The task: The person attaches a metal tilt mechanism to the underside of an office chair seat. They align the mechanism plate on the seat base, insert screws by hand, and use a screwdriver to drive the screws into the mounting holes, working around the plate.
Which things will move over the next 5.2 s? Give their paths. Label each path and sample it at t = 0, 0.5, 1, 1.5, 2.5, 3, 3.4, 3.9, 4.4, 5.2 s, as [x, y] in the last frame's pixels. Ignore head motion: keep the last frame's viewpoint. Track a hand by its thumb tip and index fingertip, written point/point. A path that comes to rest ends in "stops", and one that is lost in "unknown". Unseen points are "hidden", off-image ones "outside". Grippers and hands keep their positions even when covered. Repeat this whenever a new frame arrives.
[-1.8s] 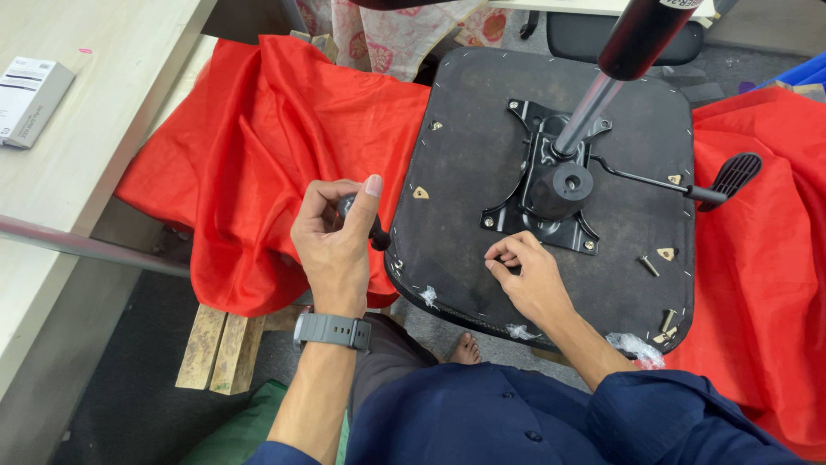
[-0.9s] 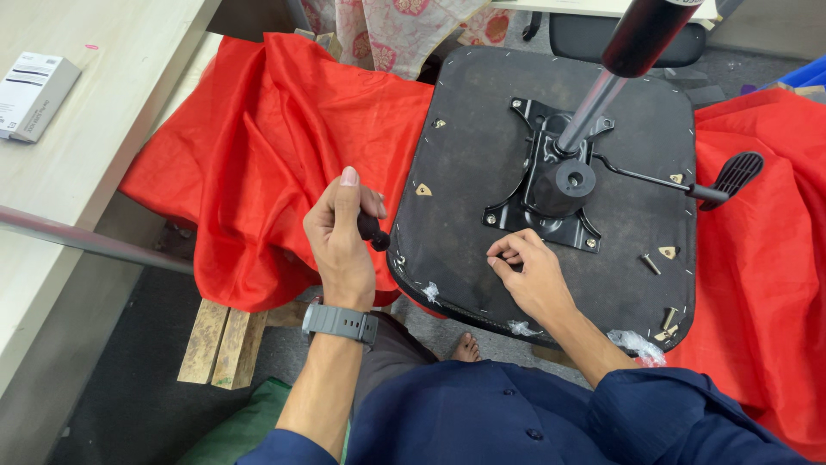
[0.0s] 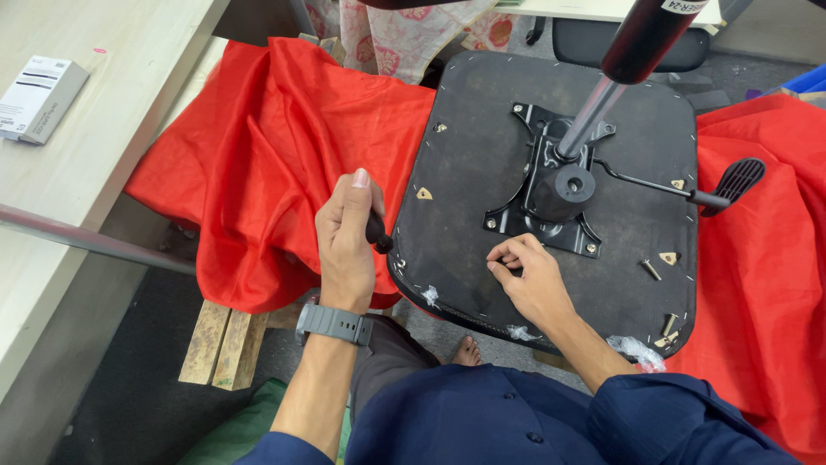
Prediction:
left hand: [358, 176]/[372, 218] [351, 152]/[369, 186] [341, 159]/[376, 183] [335, 176]/[358, 224] [318, 160]/[353, 210] [348, 157]/[361, 191] [392, 167]/[405, 197] [370, 155]/[398, 206] [384, 155]/[389, 214] [374, 154]/[381, 211]

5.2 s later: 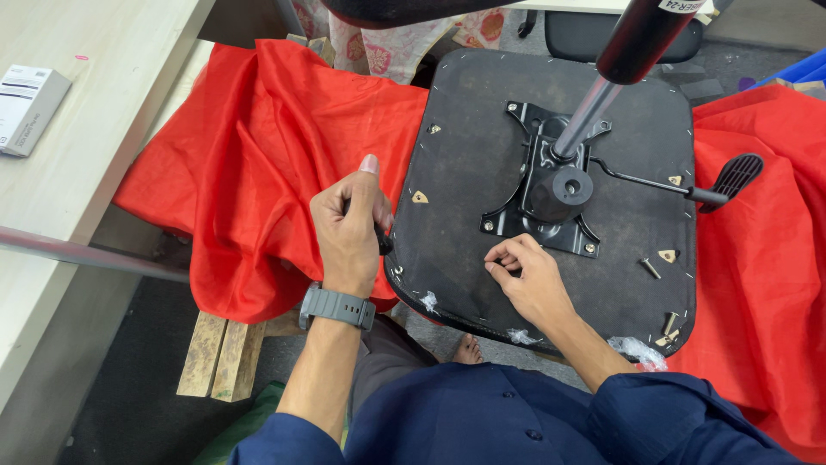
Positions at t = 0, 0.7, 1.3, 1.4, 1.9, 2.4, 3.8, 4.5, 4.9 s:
black-handled screwdriver: [383, 240] [376, 245] [385, 242] [388, 240] [392, 238] [379, 239] [382, 243] [381, 248] [366, 243]
left hand: [367, 161]/[375, 218] [354, 166]/[364, 225] [370, 170]/[370, 197] [374, 167]/[375, 195] [380, 169]/[395, 208] [328, 167]/[380, 214] [357, 180]/[388, 214] [356, 178]/[367, 232] [331, 177]/[352, 212]

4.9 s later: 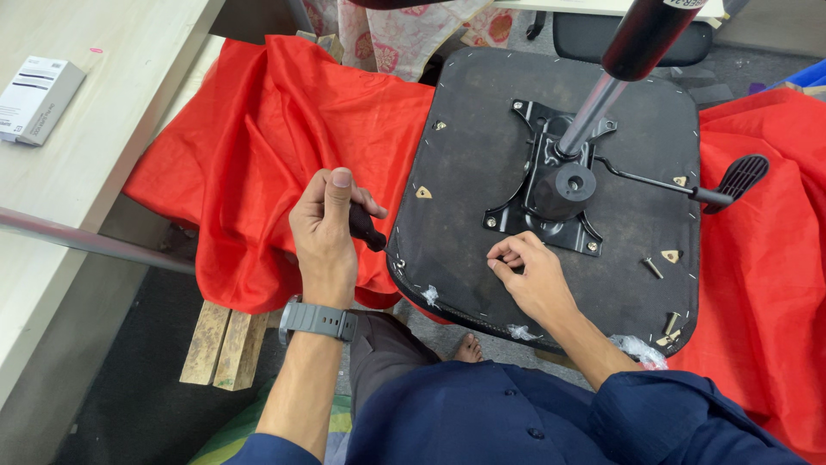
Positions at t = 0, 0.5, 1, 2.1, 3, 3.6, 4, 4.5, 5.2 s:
black-handled screwdriver: [370, 234] [381, 231] [382, 233] [395, 236] [386, 238] [382, 237] stops
left hand: [337, 168]/[357, 203] [358, 168]/[386, 176] [339, 162]/[383, 210] [387, 177]/[399, 213] [380, 181]/[377, 206] [372, 183]/[378, 200] [373, 182]/[376, 205] [356, 188]/[365, 214] [359, 194]/[379, 208]

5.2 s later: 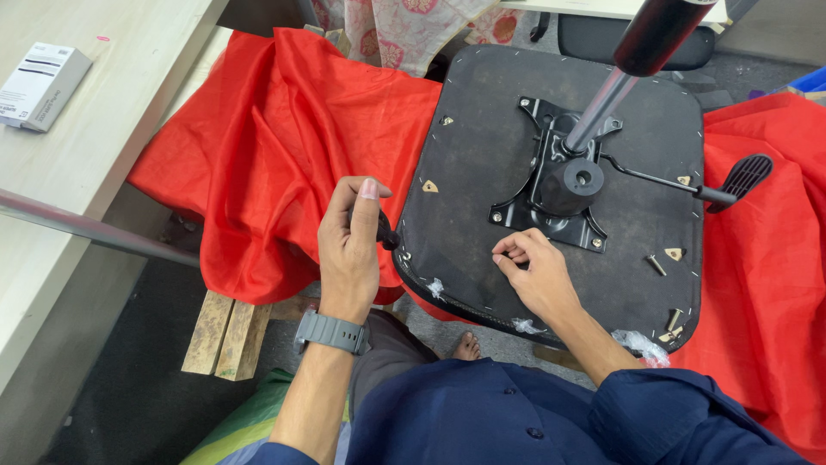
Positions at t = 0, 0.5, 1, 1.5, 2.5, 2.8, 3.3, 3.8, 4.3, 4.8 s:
black-handled screwdriver: [387, 235] [386, 230] [384, 235] [390, 233] [404, 227] [398, 218] [406, 224] [410, 218] [405, 218] [391, 231]
left hand: [367, 185]/[386, 200] [363, 178]/[382, 180] [362, 179]/[383, 215] [374, 177]/[392, 222] [394, 161]/[405, 195] [372, 144]/[406, 191] [393, 146]/[401, 207] [414, 146]/[414, 175] [406, 145]/[418, 172] [382, 154]/[384, 212]

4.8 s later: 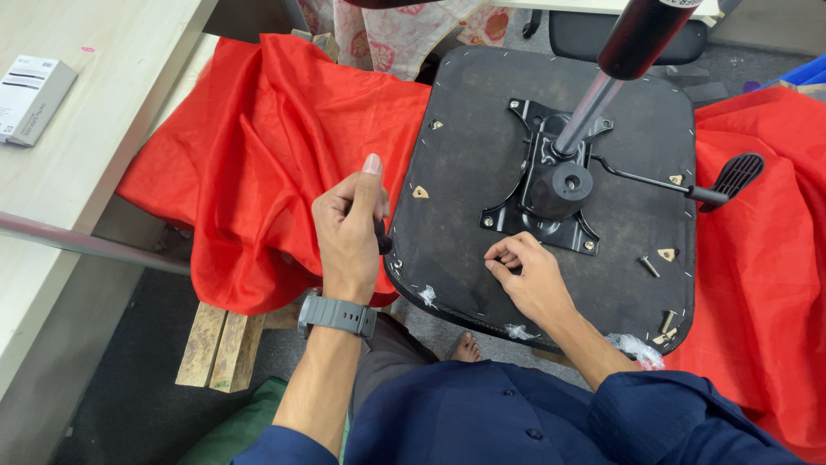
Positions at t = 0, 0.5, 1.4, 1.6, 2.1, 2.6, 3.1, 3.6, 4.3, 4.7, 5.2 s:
black-handled screwdriver: [382, 239] [383, 242] [391, 229] [387, 232] [382, 235] [395, 231] [383, 223] [394, 232] [381, 239] [394, 243] [453, 234]
left hand: [371, 163]/[376, 221] [380, 176]/[380, 217] [376, 161]/[409, 183] [357, 160]/[395, 202] [375, 163]/[381, 197] [397, 165]/[405, 186] [355, 157]/[391, 172] [376, 161]/[398, 217] [336, 166]/[382, 220] [405, 178]/[403, 228] [417, 160]/[428, 180]
right hand: [489, 265]/[490, 261] [488, 264]/[489, 260] [488, 266]/[489, 263] [488, 266]/[489, 262] [489, 264]/[489, 260] [489, 264]/[490, 260] [490, 265]/[490, 262] [489, 264]/[490, 260] [489, 263]/[490, 259] [490, 263]/[491, 259] [503, 276]/[489, 238]

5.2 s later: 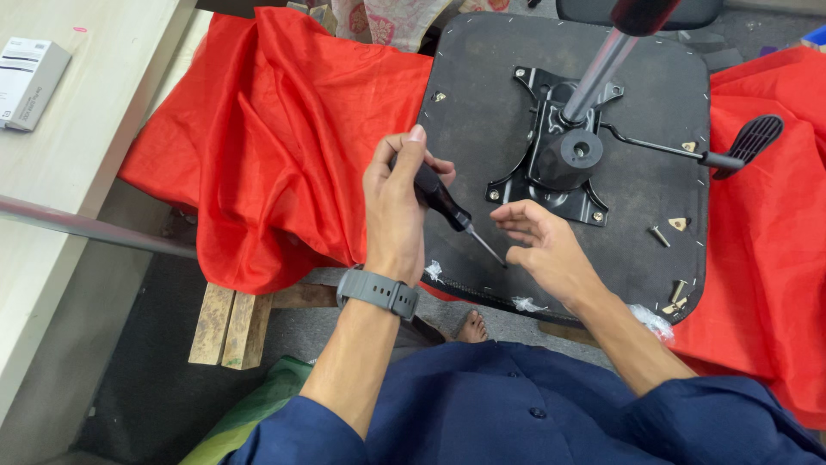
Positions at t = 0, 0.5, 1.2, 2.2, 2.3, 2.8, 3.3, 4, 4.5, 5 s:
black-handled screwdriver: [452, 211] [532, 206] [619, 253] [601, 242] [607, 236] [580, 250] [576, 256] stops
silver screw: hidden hidden [540, 213] [509, 208] [503, 206] [435, 182] [427, 167] [416, 162] stops
left hand: [413, 132]/[424, 154] [511, 151]/[536, 163] [552, 221]/[527, 216] [512, 211]/[521, 203] [507, 209]/[511, 201] [452, 176]/[450, 172] [421, 167]/[416, 147] [408, 164]/[413, 152] [417, 166]/[425, 150] [420, 171]/[419, 152]
right hand: [506, 254]/[491, 215] [532, 228]/[531, 222] [597, 238]/[596, 242] [595, 222]/[590, 232] [598, 222]/[597, 227] [572, 235]/[567, 241] stops

